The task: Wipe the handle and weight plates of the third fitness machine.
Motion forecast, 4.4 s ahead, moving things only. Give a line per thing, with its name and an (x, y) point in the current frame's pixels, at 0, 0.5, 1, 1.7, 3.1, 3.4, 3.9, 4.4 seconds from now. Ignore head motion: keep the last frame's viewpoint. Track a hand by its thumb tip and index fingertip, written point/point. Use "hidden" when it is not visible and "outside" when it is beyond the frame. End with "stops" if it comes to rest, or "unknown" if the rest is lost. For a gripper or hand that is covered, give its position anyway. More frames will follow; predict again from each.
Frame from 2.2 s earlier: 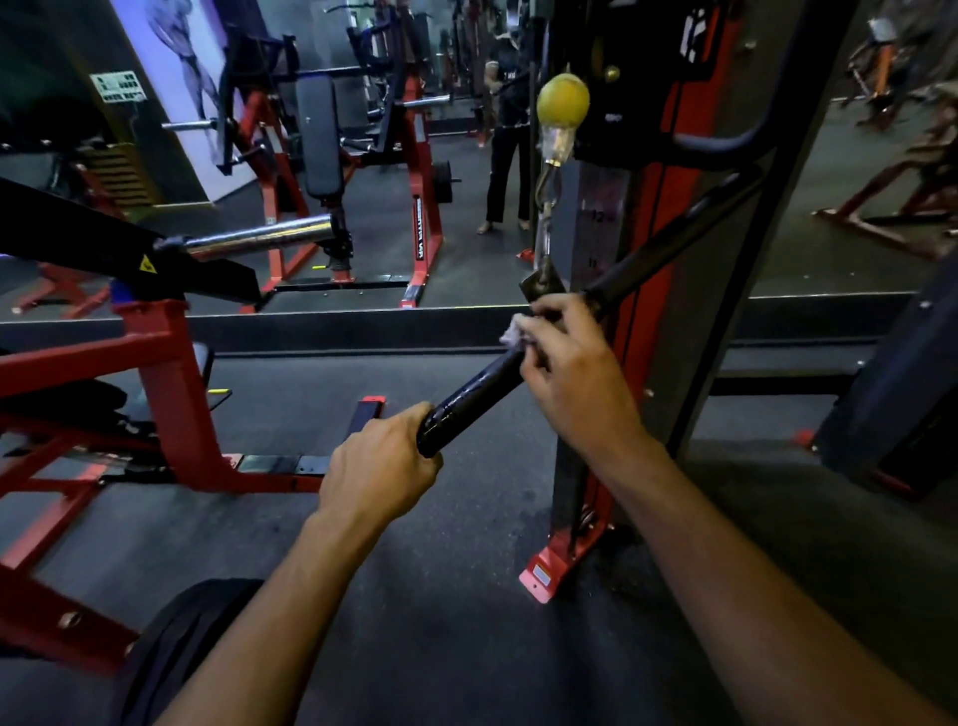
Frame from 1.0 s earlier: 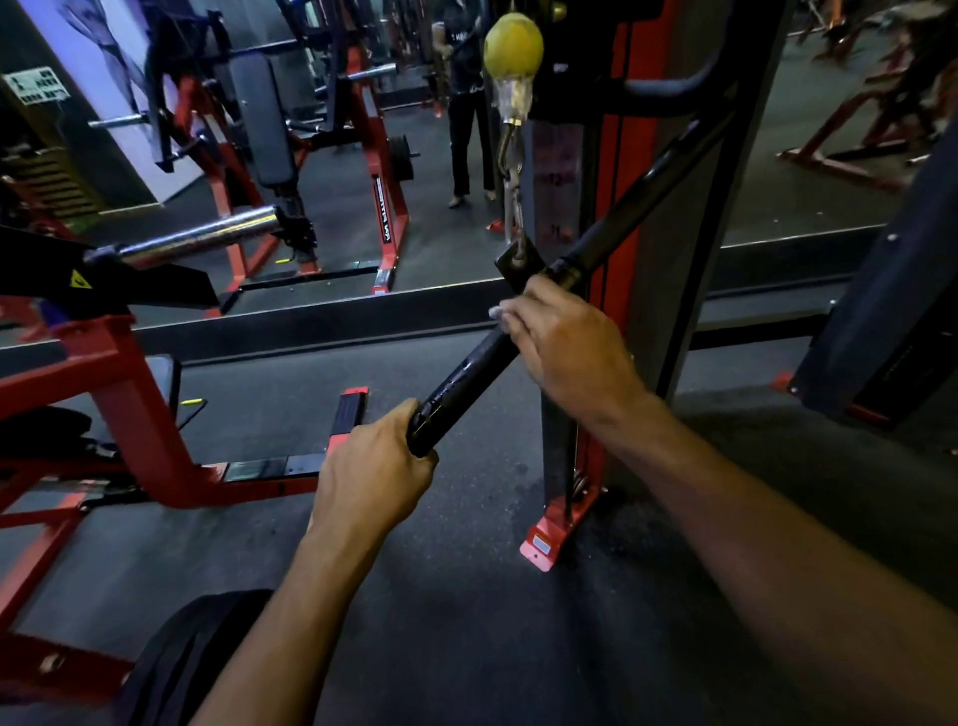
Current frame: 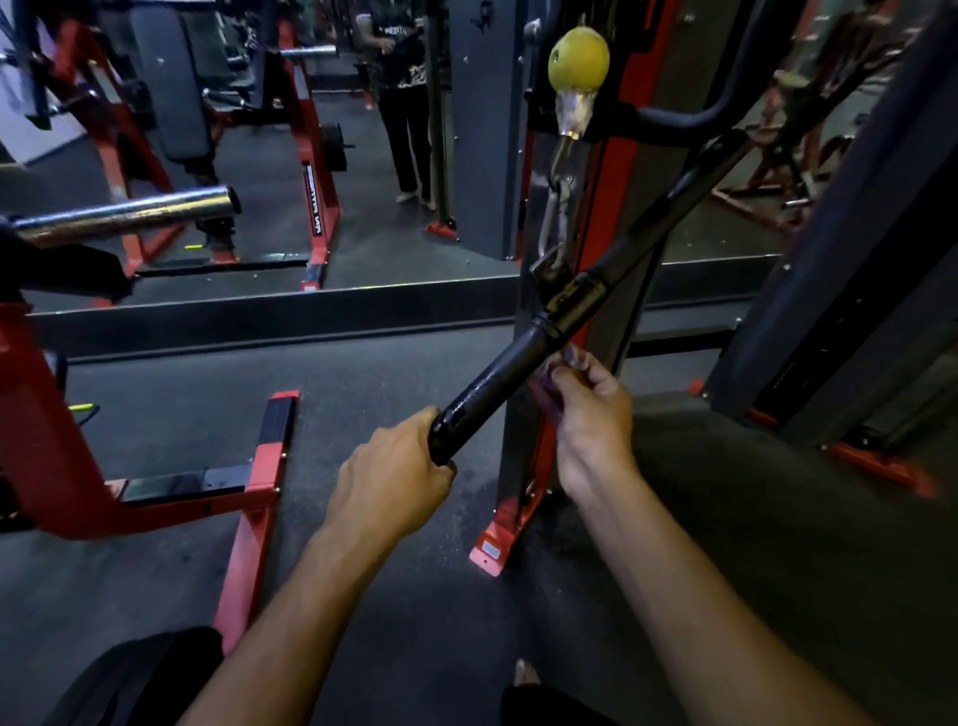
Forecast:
black straight cable bar handle: (566, 311) (562, 310) (560, 312) (565, 310) (477, 306) (460, 312) (484, 321) (486, 324)
small white wipe: (560, 364) (534, 375) (504, 405) (539, 387) (424, 369) (423, 361) (440, 362) (423, 383)
left hand: (443, 453)/(446, 422) (443, 450)/(446, 419) (443, 450)/(448, 414) (442, 440)/(425, 430) (374, 457)/(369, 435) (368, 462)/(354, 433) (394, 470)/(382, 429) (403, 473)/(386, 428)
right hand: (555, 369)/(553, 349) (529, 379)/(531, 361) (502, 405)/(499, 390) (527, 399)/(525, 367) (437, 381)/(421, 358) (431, 370)/(418, 354) (436, 363)/(442, 365) (426, 389)/(428, 387)

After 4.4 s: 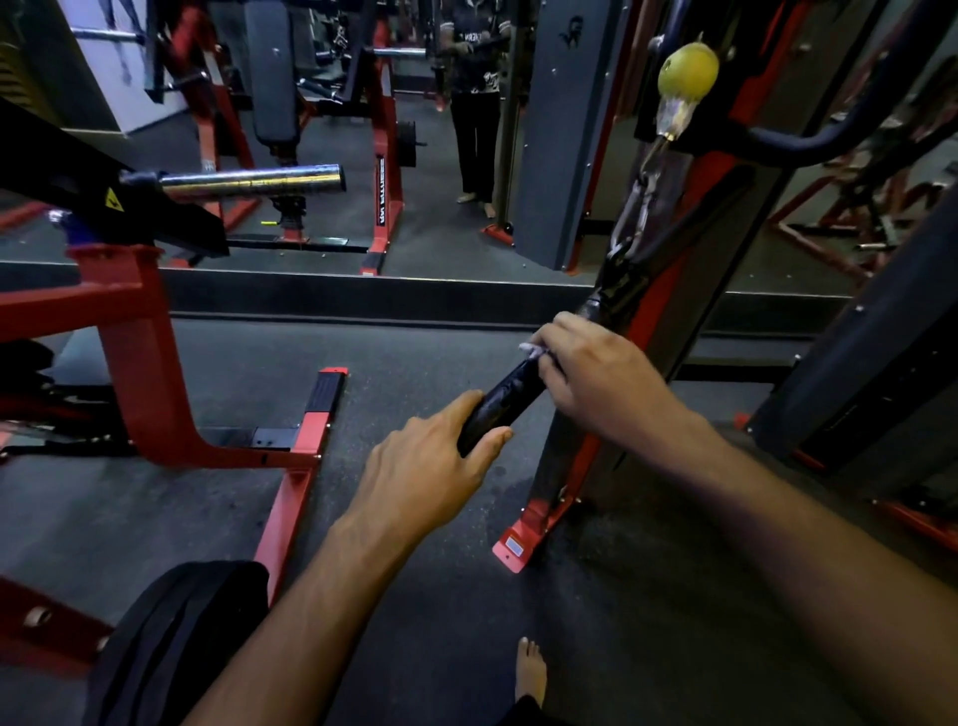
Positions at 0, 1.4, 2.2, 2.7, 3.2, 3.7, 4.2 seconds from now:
black straight cable bar handle: (599, 304) (588, 303) (584, 298) (583, 300) (580, 297) (568, 286) (572, 301)
small white wipe: (531, 350) (495, 361) (492, 356) (451, 409) (511, 350) (508, 343) (432, 413)
left hand: (508, 425)/(488, 388) (494, 418)/(477, 386) (486, 423)/(466, 400) (461, 440)/(455, 422) (470, 441)/(450, 426) (464, 448)/(443, 407) (441, 428)/(441, 389)
right hand: (535, 355)/(534, 356) (496, 359)/(498, 363) (504, 364)/(491, 355) (460, 410)/(448, 401) (520, 355)/(507, 345) (523, 351)/(507, 336) (447, 422)/(426, 399)

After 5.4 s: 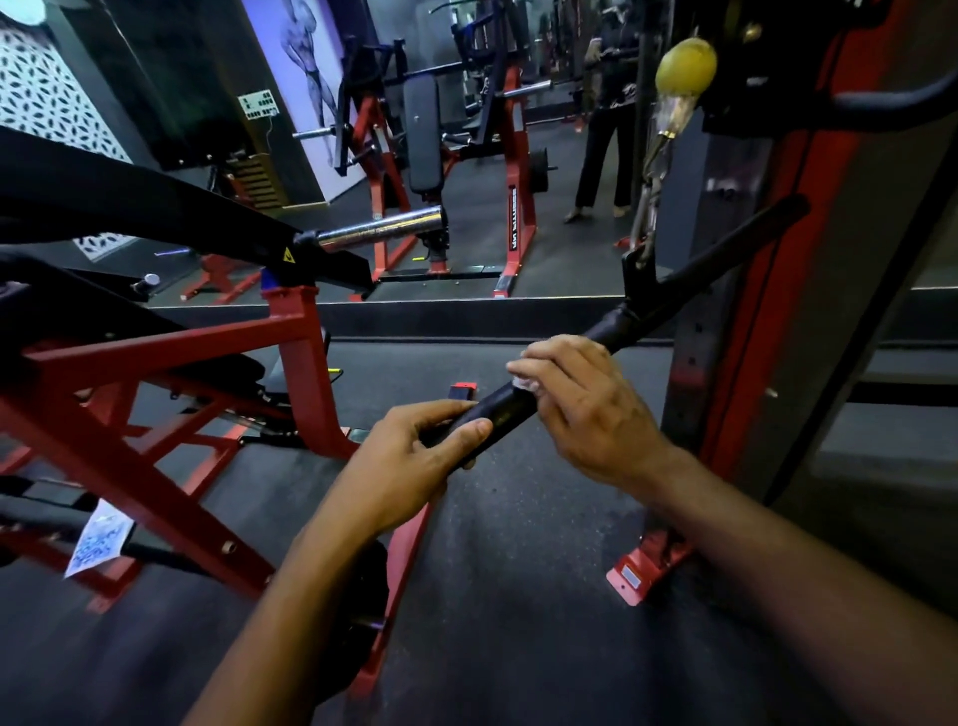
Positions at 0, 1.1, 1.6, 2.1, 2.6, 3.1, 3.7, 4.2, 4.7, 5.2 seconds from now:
black straight cable bar handle: (621, 323) (626, 310) (628, 325) (656, 320) (651, 316) (643, 323) (606, 319) (594, 323) (614, 321) (614, 323)
small white wipe: (524, 382) hidden hidden hidden hidden hidden hidden hidden hidden (490, 435)
left hand: (479, 423)/(492, 410) (491, 428)/(492, 398) (493, 442)/(488, 397) (510, 439)/(505, 395) (507, 445)/(502, 400) (509, 450)/(499, 417) (406, 388)/(450, 395) (408, 395)/(435, 396) (431, 407)/(457, 411) (426, 407)/(460, 417)
right hand: (537, 384)/(518, 359) (505, 356)/(542, 371) (477, 371)/(508, 387) (537, 335)/(562, 363) (560, 319)/(582, 349) (473, 380)/(494, 398) (477, 370)/(481, 361) (529, 388)/(493, 366) (523, 400)/(505, 383) (501, 427)/(488, 407)

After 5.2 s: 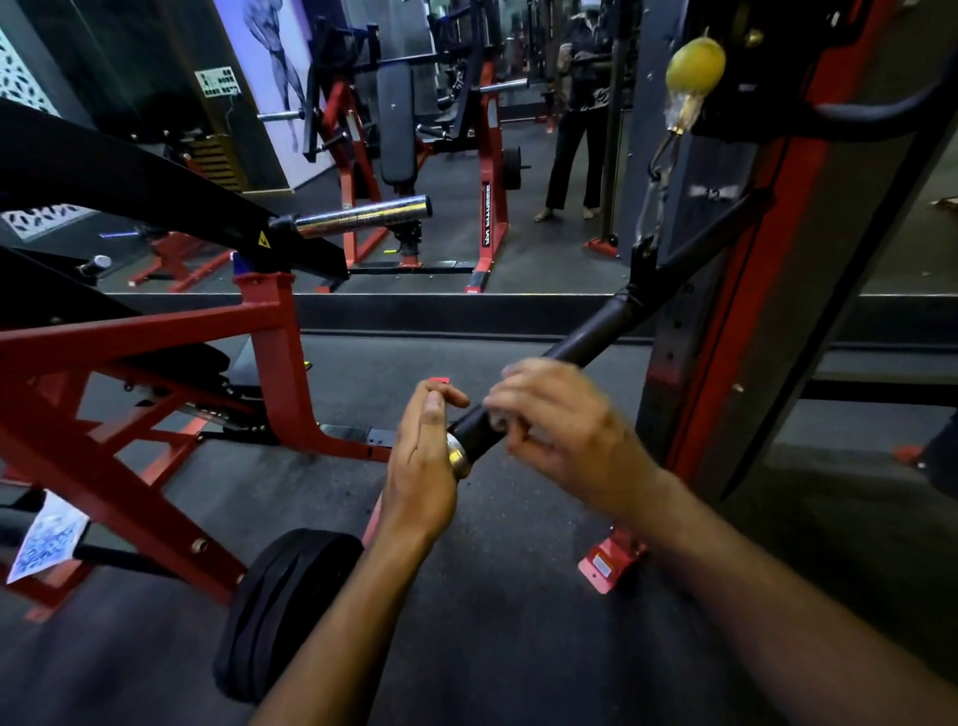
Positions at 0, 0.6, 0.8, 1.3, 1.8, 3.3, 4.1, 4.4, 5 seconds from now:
black straight cable bar handle: (626, 310) (626, 309) (615, 321) (633, 306) (661, 297) (641, 318) (592, 314) (558, 327) (557, 312)
small white wipe: (500, 421) (478, 408) (596, 312) (471, 435) (635, 317) hidden hidden (521, 408) (515, 380)
left hand: (436, 392)/(468, 403) (438, 382)/(471, 411) (439, 386)/(472, 415) (438, 385)/(467, 420) (551, 432)/(546, 367) (469, 374)/(531, 411) (444, 357)/(523, 392) (424, 367)/(518, 398) (464, 406)/(496, 403)
right hand: (512, 413)/(498, 393) (485, 409)/(482, 402) (595, 308)/(593, 303) (465, 441)/(460, 418) (640, 319)/(644, 311) (511, 427)/(508, 415) (513, 415)/(497, 404) (521, 411)/(504, 396) (516, 389)/(507, 370)

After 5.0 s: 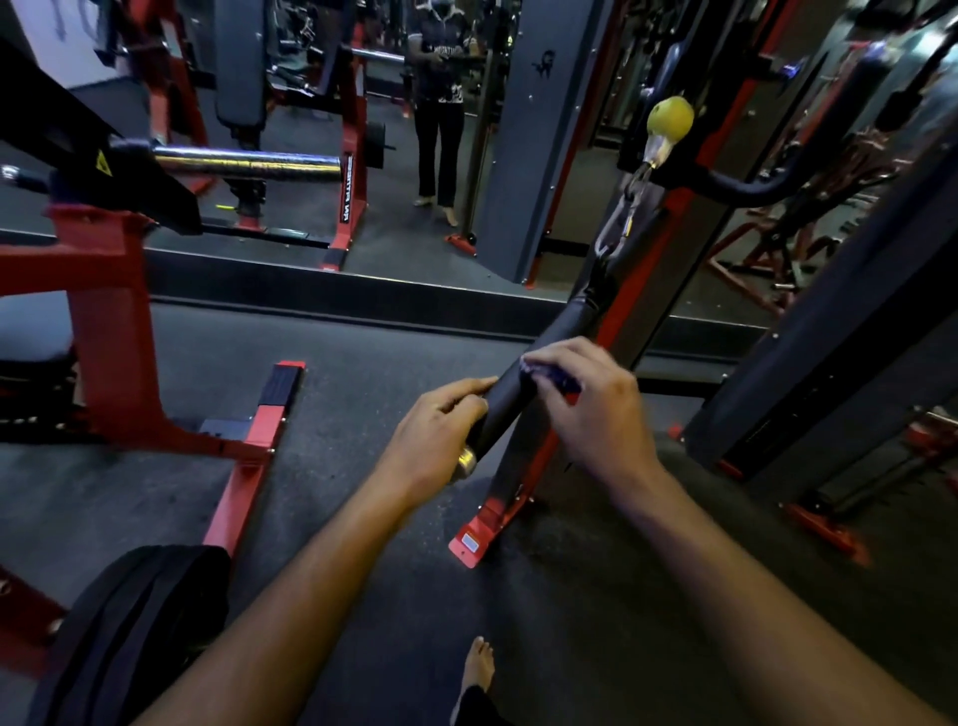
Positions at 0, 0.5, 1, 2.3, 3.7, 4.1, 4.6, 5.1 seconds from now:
black straight cable bar handle: (584, 308) (584, 304) (583, 301) (600, 305) (612, 312) (594, 298) (587, 295) (586, 298)
small white wipe: (536, 368) (527, 370) (468, 416) (512, 387) (552, 336) (515, 367) (486, 373) (454, 382)
left hand: (485, 392)/(507, 389) (474, 422)/(484, 403) (476, 439)/(459, 372) (491, 460)/(476, 401) (499, 442)/(487, 400) (471, 440)/(471, 391) (454, 435)/(458, 376) (447, 433)/(445, 378)
right hand: (537, 377)/(527, 359) (539, 376)/(534, 351) (476, 430)/(468, 400) (516, 401)/(510, 371) (566, 338)/(548, 334) (535, 366)/(522, 357) (495, 396)/(481, 378) (459, 424)/(443, 406)

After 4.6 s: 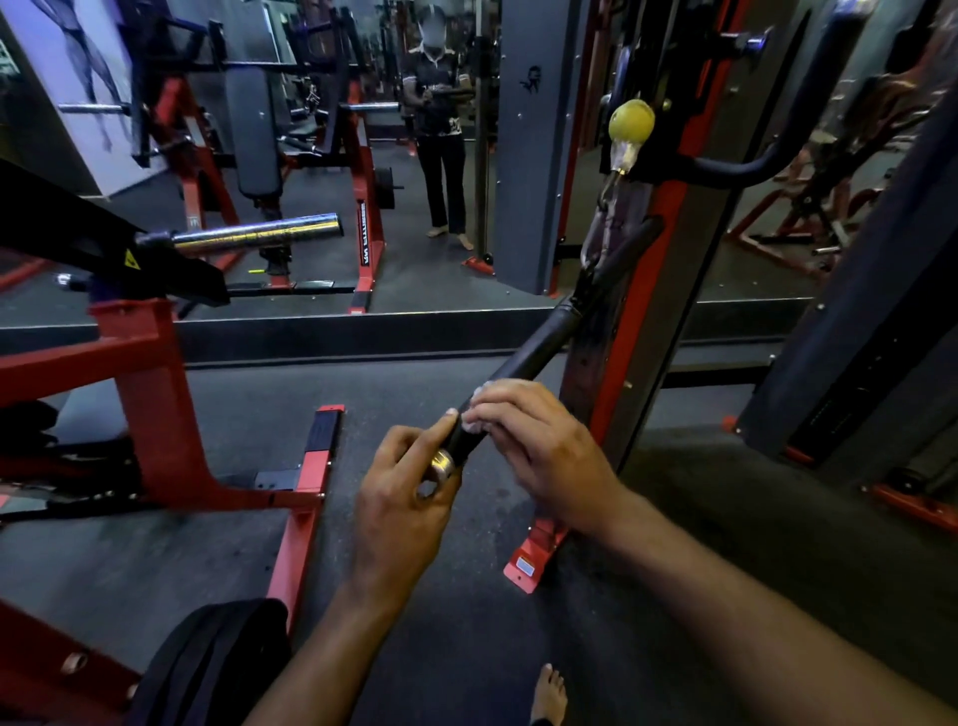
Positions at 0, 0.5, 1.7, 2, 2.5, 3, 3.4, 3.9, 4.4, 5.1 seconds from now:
black straight cable bar handle: (569, 313) (570, 316) (619, 314) (627, 325) (618, 328) (605, 323) (613, 326) (593, 323) (590, 324) (623, 317)
small white wipe: (476, 407) (444, 422) (567, 338) (578, 339) (597, 341) (547, 418) (609, 339) (523, 416) (543, 360) (612, 327)
left hand: (458, 472)/(450, 413) (450, 471)/(439, 417) (500, 465)/(480, 463) (516, 466)/(504, 495) (506, 452)/(510, 502) (479, 440)/(498, 473) (470, 448)/(475, 436) (452, 442)/(464, 460) (435, 449)/(471, 469) (566, 423)/(539, 390)
right hand: (488, 429)/(472, 413) (454, 463)/(436, 446) (582, 339)/(569, 330) (511, 455)/(488, 444) (614, 349)/(606, 331) (555, 436)/(541, 423) (616, 343)/(615, 330) (525, 424)/(514, 406) (553, 372)/(540, 349) (615, 327)/(611, 331)

